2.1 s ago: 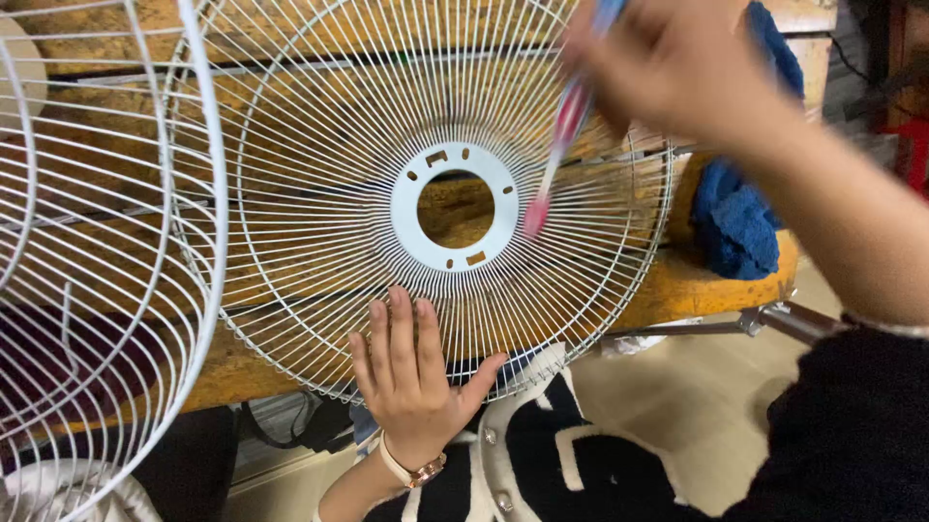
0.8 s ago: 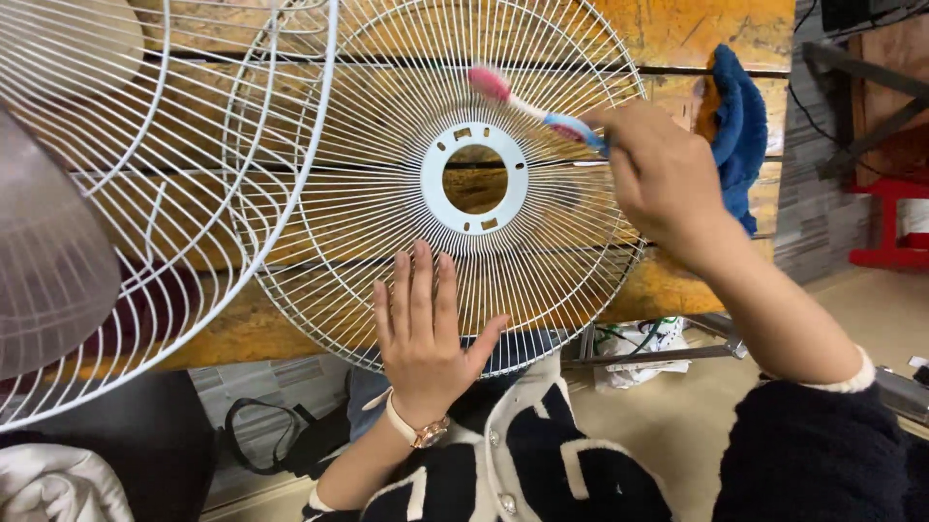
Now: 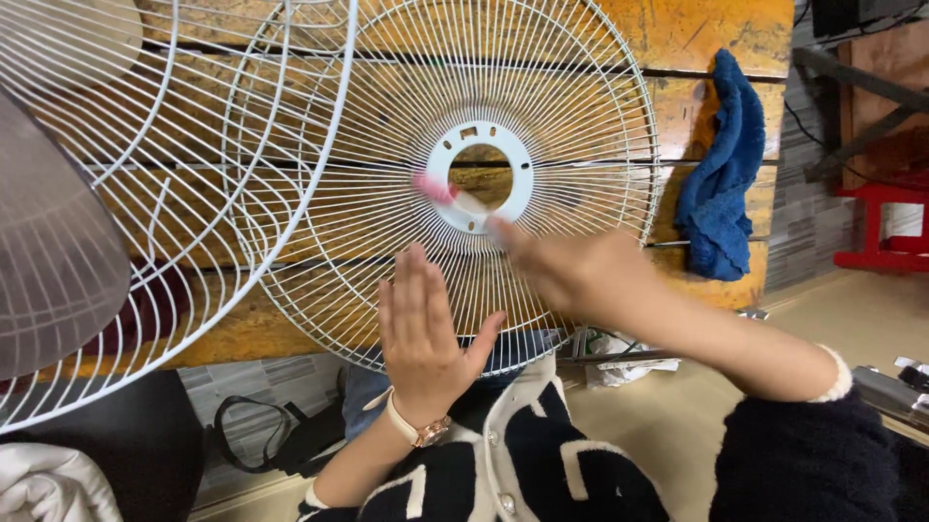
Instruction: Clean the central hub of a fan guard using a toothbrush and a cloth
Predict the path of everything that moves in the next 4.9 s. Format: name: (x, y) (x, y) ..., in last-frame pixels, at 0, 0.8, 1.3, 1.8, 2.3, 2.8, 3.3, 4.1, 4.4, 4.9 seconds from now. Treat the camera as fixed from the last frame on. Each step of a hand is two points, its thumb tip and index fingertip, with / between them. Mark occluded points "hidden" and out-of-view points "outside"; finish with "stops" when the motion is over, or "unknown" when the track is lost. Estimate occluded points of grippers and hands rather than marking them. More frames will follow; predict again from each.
pink, white and blue toothbrush: (491, 220) (570, 258) (713, 118) (518, 164) (602, 172) (522, 250) (584, 192) (573, 184) (570, 193) (525, 171)
left hand: (503, 308)/(437, 260) (495, 292)/(429, 255) (491, 294)/(441, 247) (498, 300)/(441, 249) (530, 306)/(442, 246) stops
right hand: (521, 257)/(501, 237) (623, 287)/(576, 245) (754, 140)/(748, 109) (561, 162)/(521, 159) (650, 190)/(614, 159) (563, 269)/(530, 235) (617, 216)/(598, 177) (604, 204)/(584, 167) (599, 217)/(584, 180) (566, 191)/(535, 155)

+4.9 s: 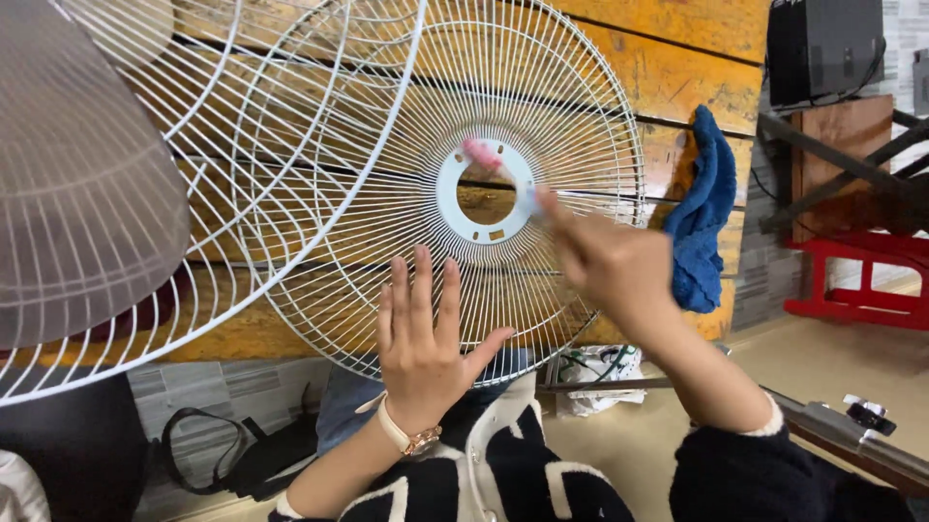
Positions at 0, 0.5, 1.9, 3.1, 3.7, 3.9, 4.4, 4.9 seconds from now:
pink, white and blue toothbrush: (531, 196) (499, 217) (483, 237) (543, 312) (572, 287) (613, 253) (571, 286) (660, 214)
left hand: (519, 328)/(451, 263) (524, 328)/(455, 264) (499, 341)/(426, 285) (478, 316)/(450, 275) (486, 319)/(482, 274) (484, 318)/(482, 272) (482, 319)/(477, 276) (481, 320)/(475, 277)
right hand: (568, 218)/(544, 182) (528, 238)/(506, 211) (517, 255)/(491, 230) (577, 321)/(552, 305) (587, 304)/(571, 290) (621, 273)/(618, 252) (604, 295)/(594, 280) (665, 238)/(674, 207)

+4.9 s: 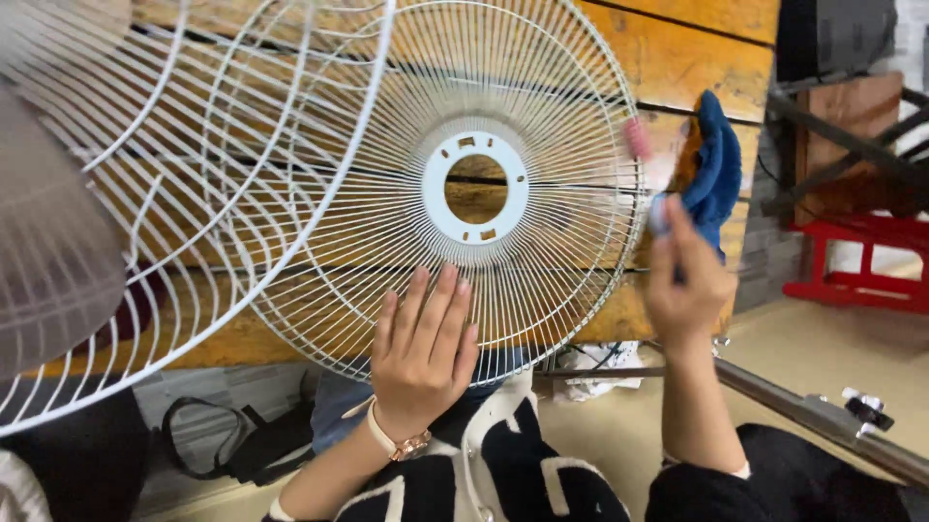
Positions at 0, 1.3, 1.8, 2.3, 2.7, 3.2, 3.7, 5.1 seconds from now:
pink, white and blue toothbrush: (659, 212) (506, 156) (504, 305) (493, 321) (513, 331) (519, 311) (580, 268) (596, 251)
left hand: (474, 323)/(467, 281) (462, 330)/(462, 298) (458, 336)/(431, 303) (465, 337)/(429, 302) (465, 331)/(438, 295) (470, 326)/(457, 288) (466, 315)/(458, 279) (478, 329)/(471, 293)
right hand: (663, 236)/(673, 204) (533, 199)/(514, 172) (540, 344)/(515, 326) (523, 350)/(509, 338) (548, 354)/(528, 340) (540, 357)/(525, 325) (601, 294)/(607, 324) (666, 230)/(682, 272)

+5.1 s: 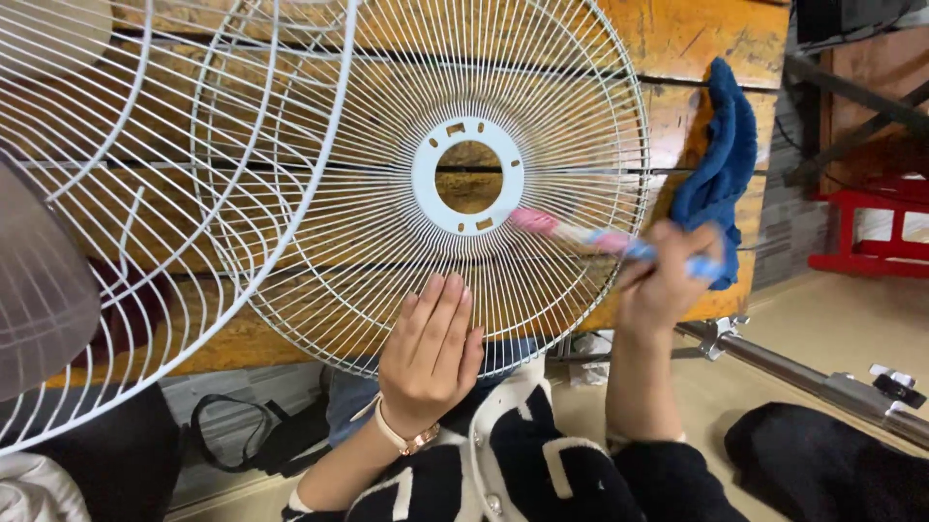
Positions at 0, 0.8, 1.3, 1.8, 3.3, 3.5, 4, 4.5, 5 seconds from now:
pink, white and blue toothbrush: (602, 241) (581, 273) (592, 241) (611, 200) (526, 139) (536, 147) (514, 182) (481, 191) (453, 217)
right hand: (674, 217)/(692, 259) (636, 254)/(655, 283) (644, 214)/(679, 240) (668, 170)/(690, 200) (552, 215)/(540, 182) (570, 212)/(546, 152) (530, 230)/(529, 223) (508, 225)/(504, 229) (489, 254)/(464, 240)

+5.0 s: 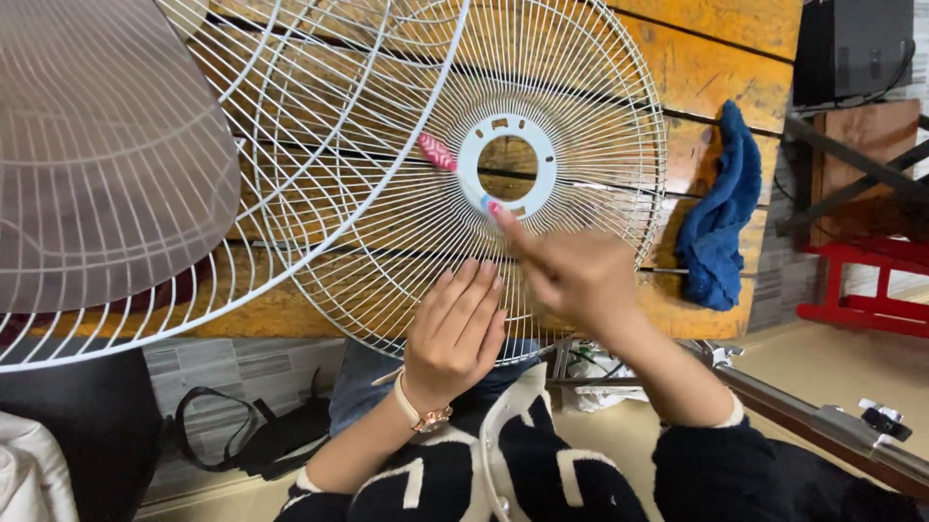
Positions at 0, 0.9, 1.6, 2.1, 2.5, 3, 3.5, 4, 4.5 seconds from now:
pink, white and blue toothbrush: (491, 204) (497, 248) (542, 271) (545, 320) (553, 296) (602, 284) (571, 306) (520, 328) (544, 316)
left hand: (506, 307)/(503, 279) (490, 326)/(492, 307) (438, 380)/(401, 325) (433, 386)/(399, 326) (469, 327)/(461, 295) (478, 307)/(470, 273) (478, 300)/(473, 265) (471, 296)/(462, 263) (472, 297)/(463, 264)
right hand: (522, 245)/(499, 227) (536, 264)/(512, 246) (565, 295)/(551, 280) (579, 340)/(557, 317) (581, 331)/(557, 306) (611, 306)/(606, 294) (607, 322)/(604, 318) (569, 354)/(532, 318) (568, 336)/(557, 320)

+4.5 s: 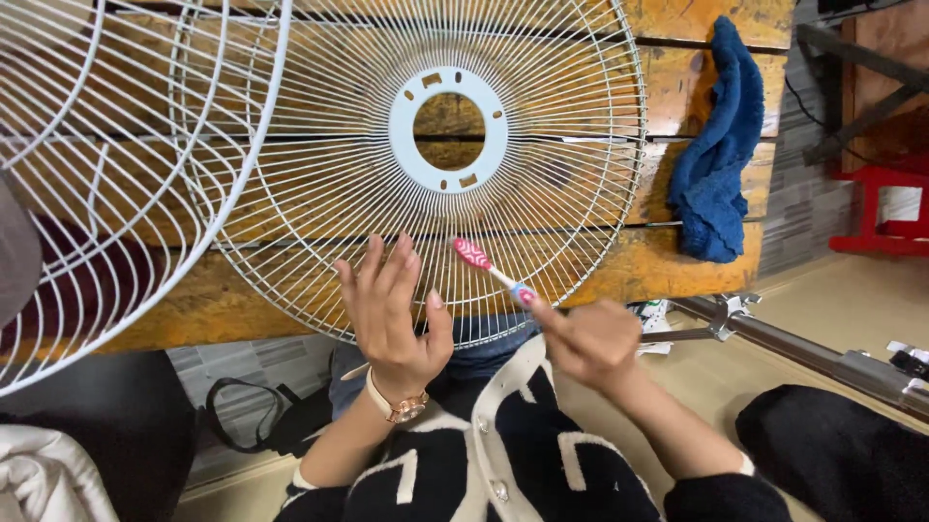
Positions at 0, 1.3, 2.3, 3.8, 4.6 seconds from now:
pink, white and blue toothbrush: (523, 294) (525, 254) (550, 202) (527, 251) (587, 227)
left hand: (435, 286)/(419, 253) (446, 295)/(428, 264) (443, 301)/(404, 276) (445, 301)/(437, 268) (451, 291)/(430, 257)
right hand: (551, 312)/(535, 297) (519, 210)/(531, 242) (561, 157)/(569, 203) (529, 206)/(543, 251) (608, 188)/(601, 229)

